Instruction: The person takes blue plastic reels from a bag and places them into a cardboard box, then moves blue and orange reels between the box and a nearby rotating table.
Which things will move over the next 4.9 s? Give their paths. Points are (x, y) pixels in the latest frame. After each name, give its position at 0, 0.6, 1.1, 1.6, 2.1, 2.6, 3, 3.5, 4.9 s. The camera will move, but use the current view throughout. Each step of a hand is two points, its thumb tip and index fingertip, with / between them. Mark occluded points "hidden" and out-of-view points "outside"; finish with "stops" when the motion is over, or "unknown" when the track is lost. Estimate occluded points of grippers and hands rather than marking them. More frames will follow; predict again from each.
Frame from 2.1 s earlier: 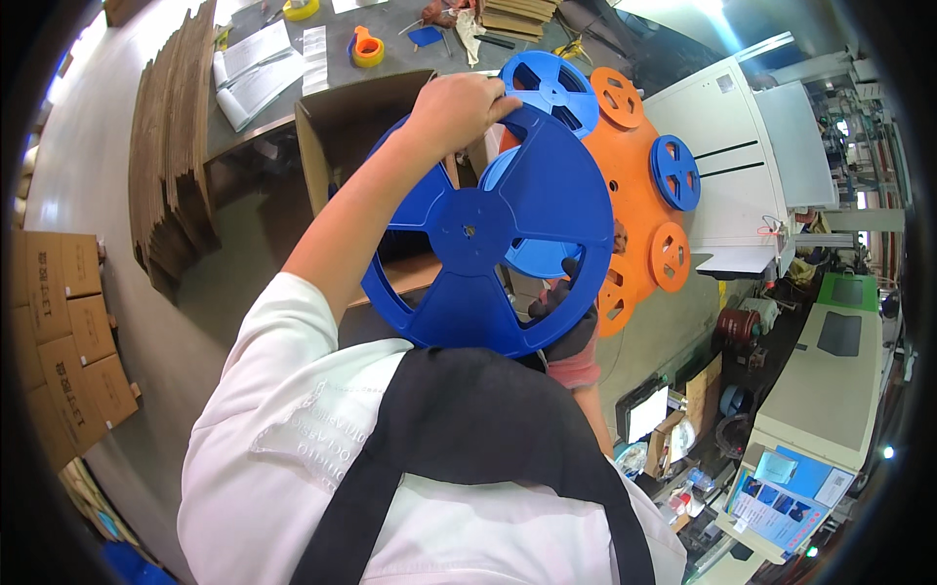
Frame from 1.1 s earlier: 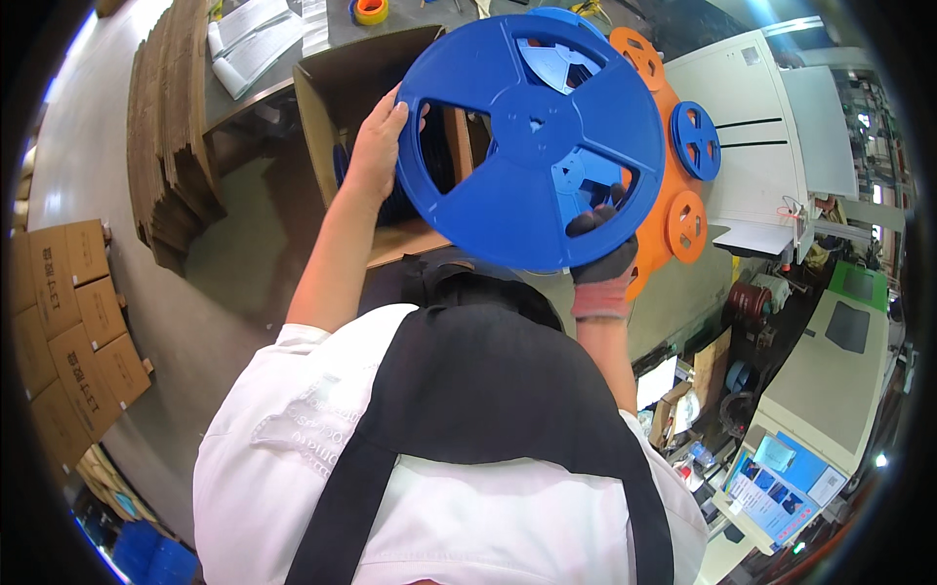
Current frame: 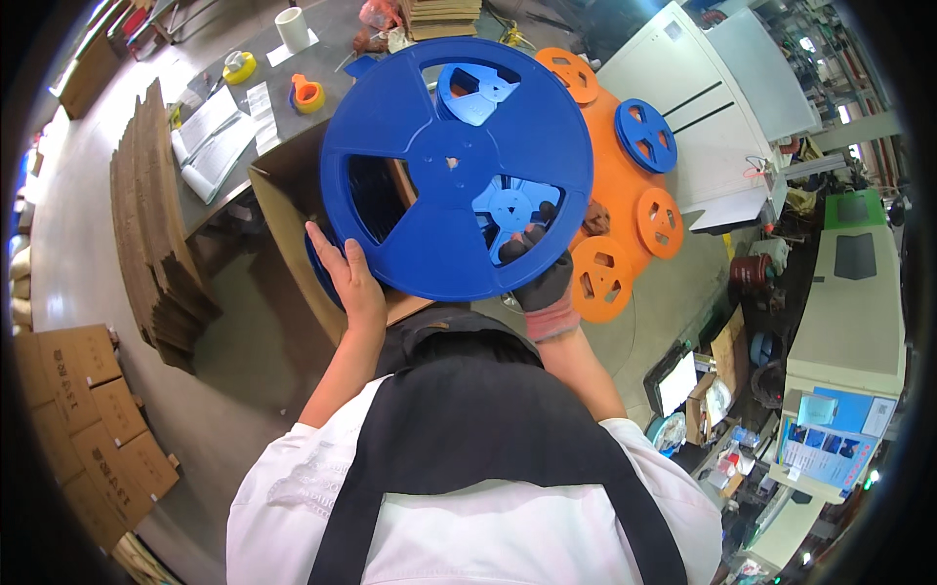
large blue plastic reel: (454, 164) (468, 202) (386, 246) (352, 222) (373, 196) (367, 205) (316, 228) (343, 205) (339, 206)
left hand: (349, 239)/(312, 223) (474, 246)/(426, 202) (368, 276)/(419, 255) (338, 250)/(372, 229) (360, 246)/(365, 208) (361, 248)/(358, 213) (311, 241)/(329, 227) (321, 225)/(357, 212) (317, 223)/(363, 209)
right hand: (518, 241)/(518, 246) (523, 291)/(511, 256) (590, 249)/(570, 240) (528, 237)/(516, 235) (486, 189)/(477, 185) (499, 192)/(481, 190) (517, 219)/(496, 220) (449, 185)/(446, 187) (510, 176)/(498, 177)

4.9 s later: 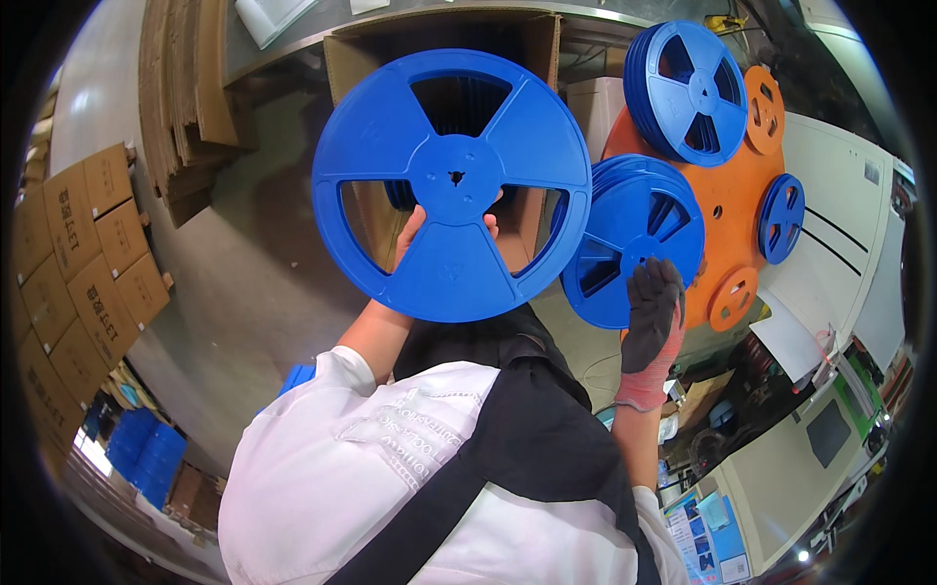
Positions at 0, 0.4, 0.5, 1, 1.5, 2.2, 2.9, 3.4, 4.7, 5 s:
large blue plastic reel: (455, 178) (453, 183) (447, 182) (408, 136) (441, 116) hidden hidden hidden hidden hidden
large blue plastic reel: (640, 254) (640, 254) (640, 254) (640, 254) (640, 254) (643, 258) (662, 316) (680, 365) (724, 439) (775, 410)
left hand: (417, 197)/(487, 193) (410, 198)/(475, 188) (408, 197)/(471, 188) (417, 147)/(415, 126) (443, 121)/(449, 115) (575, 211)/(571, 174) (555, 225)/(566, 185) (579, 186)/(587, 150) (699, 265)/(717, 223) (703, 348)/(697, 262)
right hand: (679, 291)/(665, 262) (661, 304)/(652, 277) (659, 308)/(651, 281) (635, 323)/(624, 303) (607, 347)/(604, 326) (637, 315)/(642, 310) (661, 359)/(671, 353) (662, 408)/(683, 401) (719, 470)/(712, 454) (738, 437)/(734, 415)

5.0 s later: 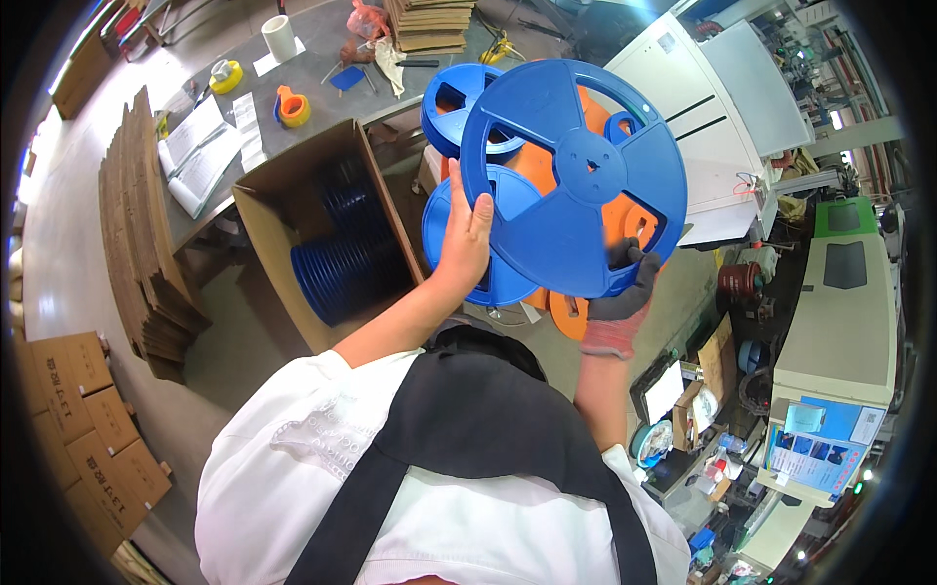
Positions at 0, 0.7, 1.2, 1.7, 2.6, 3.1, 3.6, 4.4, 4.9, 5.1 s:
large blue plastic reel: (586, 170) (535, 165) (529, 182) (540, 174) (372, 204) (349, 206) (304, 207) (276, 213) (310, 217) (317, 218)
left hand: (486, 192)/(455, 163) (496, 225)/(488, 180) (498, 249)/(438, 182) (403, 207)/(388, 171) (359, 222)/(420, 214) (347, 229)/(399, 215) (314, 235)/(350, 215) (284, 247)/(307, 234) (315, 230)/(329, 233) (322, 229)/(332, 234)
right hand: (655, 259)/(632, 249) (581, 246)/(575, 228) (588, 260)/(569, 238) (600, 272)/(583, 244) (566, 296)/(584, 257) (552, 274)/(547, 261) (483, 262)/(493, 240) (400, 272)/(402, 230) (469, 331)/(474, 302) (469, 334)/(476, 307)

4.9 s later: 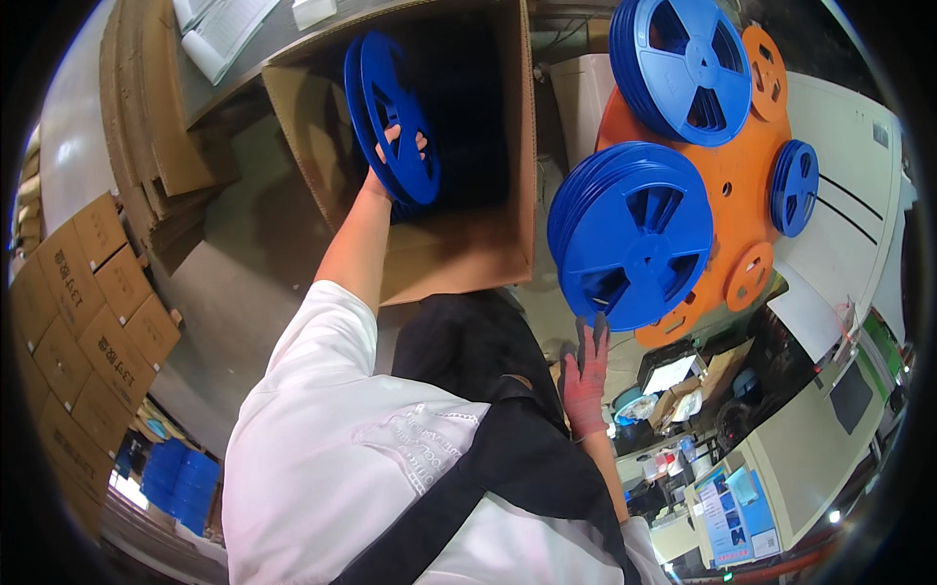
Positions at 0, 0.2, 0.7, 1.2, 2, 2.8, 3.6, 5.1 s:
large blue plastic reel: (646, 256) (646, 256) (646, 256) (639, 251) (717, 346) (706, 450) (728, 409) (763, 305)
left hand: (395, 126)/(414, 127) (404, 122)/(417, 127) (469, 191)/(454, 166) (567, 217)/(563, 174) (616, 261)/(630, 224) (707, 433)/(759, 437) (728, 322)/(741, 274) (620, 427)/(665, 433)
right hand: (565, 357)/(585, 324) (563, 360)/(584, 329) (646, 331)/(649, 325) (644, 314)/(651, 307) (681, 410)/(697, 404) (676, 453)/(697, 447) (730, 459)/(738, 433) (719, 389)/(721, 361)

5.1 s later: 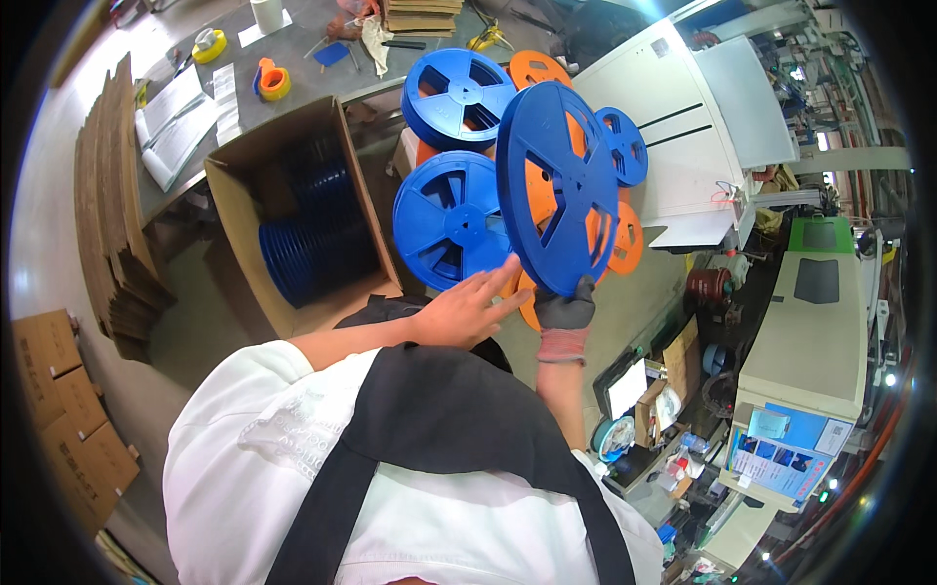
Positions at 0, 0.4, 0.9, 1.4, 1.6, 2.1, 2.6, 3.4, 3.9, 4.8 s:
large blue plastic reel: (564, 187) (556, 198) (468, 209) (384, 169) (363, 175) (325, 189) (261, 232) (291, 215) hidden hidden
large blue plastic reel: (464, 224) (464, 224) (464, 224) (464, 224) (464, 224) (464, 224) (464, 224) (464, 224) (464, 227) (487, 217)
left hand: (491, 328)/(524, 298) (449, 264)/(456, 255) (462, 208)/(454, 190) (356, 187)/(415, 174) (328, 195)/(400, 190) (303, 207)/(354, 192) (266, 239)/(277, 228) (282, 221)/(290, 230) (399, 222)/(387, 203) (367, 193)/(367, 173)
right hand: (587, 275)/(574, 257) (597, 285)/(589, 267) (483, 311)/(493, 282) (505, 321)/(512, 293) (512, 313)/(516, 281) (477, 302)/(473, 274) (451, 294)/(445, 272) (453, 317)/(450, 300) (506, 282)/(516, 289) (540, 302)/(557, 274)

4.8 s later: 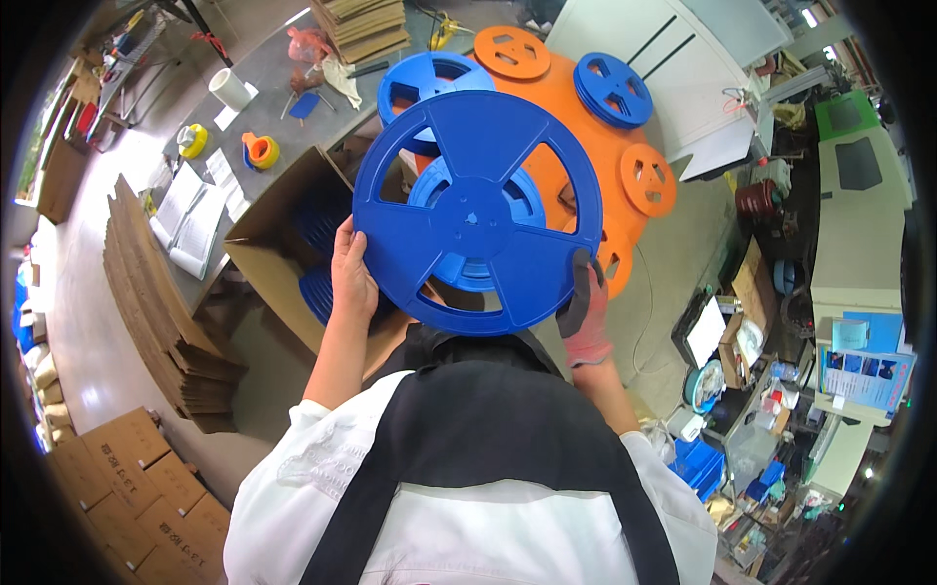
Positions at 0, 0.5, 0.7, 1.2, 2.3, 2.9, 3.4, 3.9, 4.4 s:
large blue plastic reel: (473, 216) (442, 238) (433, 241) (424, 240) (518, 131) (500, 150) (493, 162) (393, 191) (363, 203)
left hand: (362, 230)/(357, 211) (497, 259)/(503, 192) (423, 163)/(415, 105) (483, 122)/(470, 112) (441, 194)/(392, 159) (486, 253)/(442, 204) (469, 204)/(443, 165) (398, 209)/(435, 182) (354, 228)/(410, 193)
right hand: (565, 282)/(572, 249) (537, 307)/(560, 261) (535, 305)/(552, 264) (541, 306)/(560, 264) (619, 212)/(599, 191) (562, 225)/(549, 209) (533, 267)/(544, 240) (465, 350)/(449, 322) (536, 309)/(537, 272)

